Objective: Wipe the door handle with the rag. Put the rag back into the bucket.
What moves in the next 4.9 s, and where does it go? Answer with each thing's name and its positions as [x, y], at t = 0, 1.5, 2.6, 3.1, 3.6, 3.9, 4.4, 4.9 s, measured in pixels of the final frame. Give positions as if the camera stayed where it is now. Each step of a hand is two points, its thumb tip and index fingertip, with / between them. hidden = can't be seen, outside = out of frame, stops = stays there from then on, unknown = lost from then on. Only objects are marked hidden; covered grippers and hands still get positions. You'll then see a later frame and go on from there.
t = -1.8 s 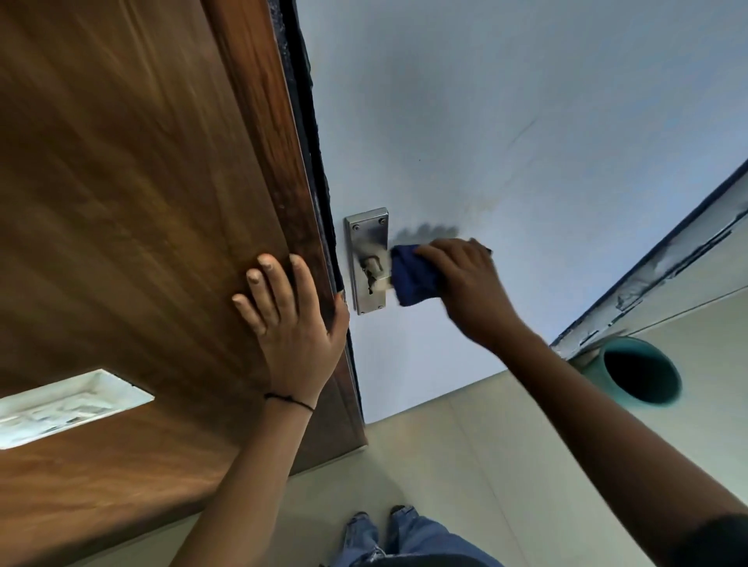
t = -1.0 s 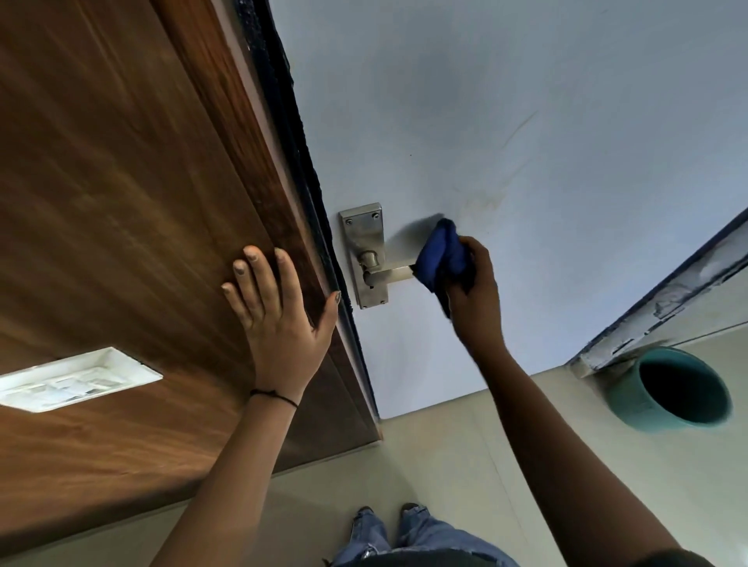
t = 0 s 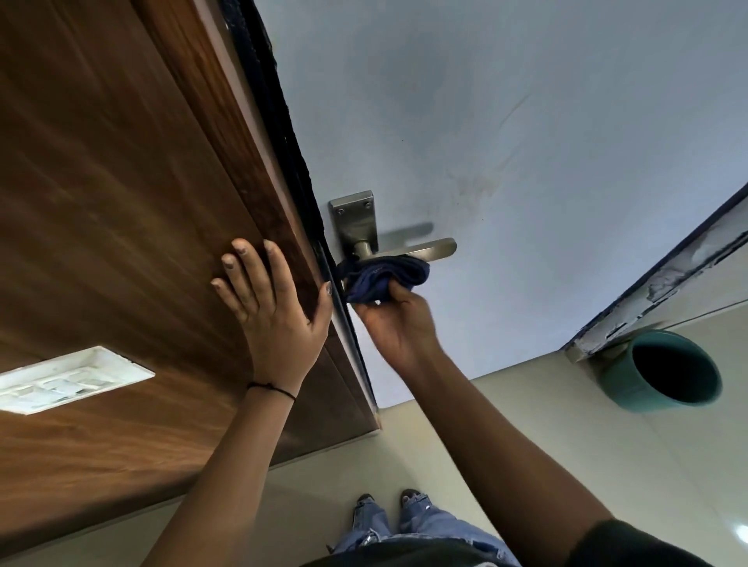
dark blue rag: [380, 278] [409, 251] [392, 286] [410, 326] [722, 374] outside outside [726, 348]
left hand: [316, 276]/[252, 242] [316, 276]/[258, 239] [319, 279]/[268, 241] [324, 288]/[275, 243] [692, 353]/[710, 351] outside outside [717, 349]/[710, 338]
right hand: [380, 285]/[370, 267] [411, 285]/[417, 240] [394, 293]/[389, 266] [414, 319]/[417, 294] [729, 380]/[714, 351] outside outside [740, 366]/[730, 358]

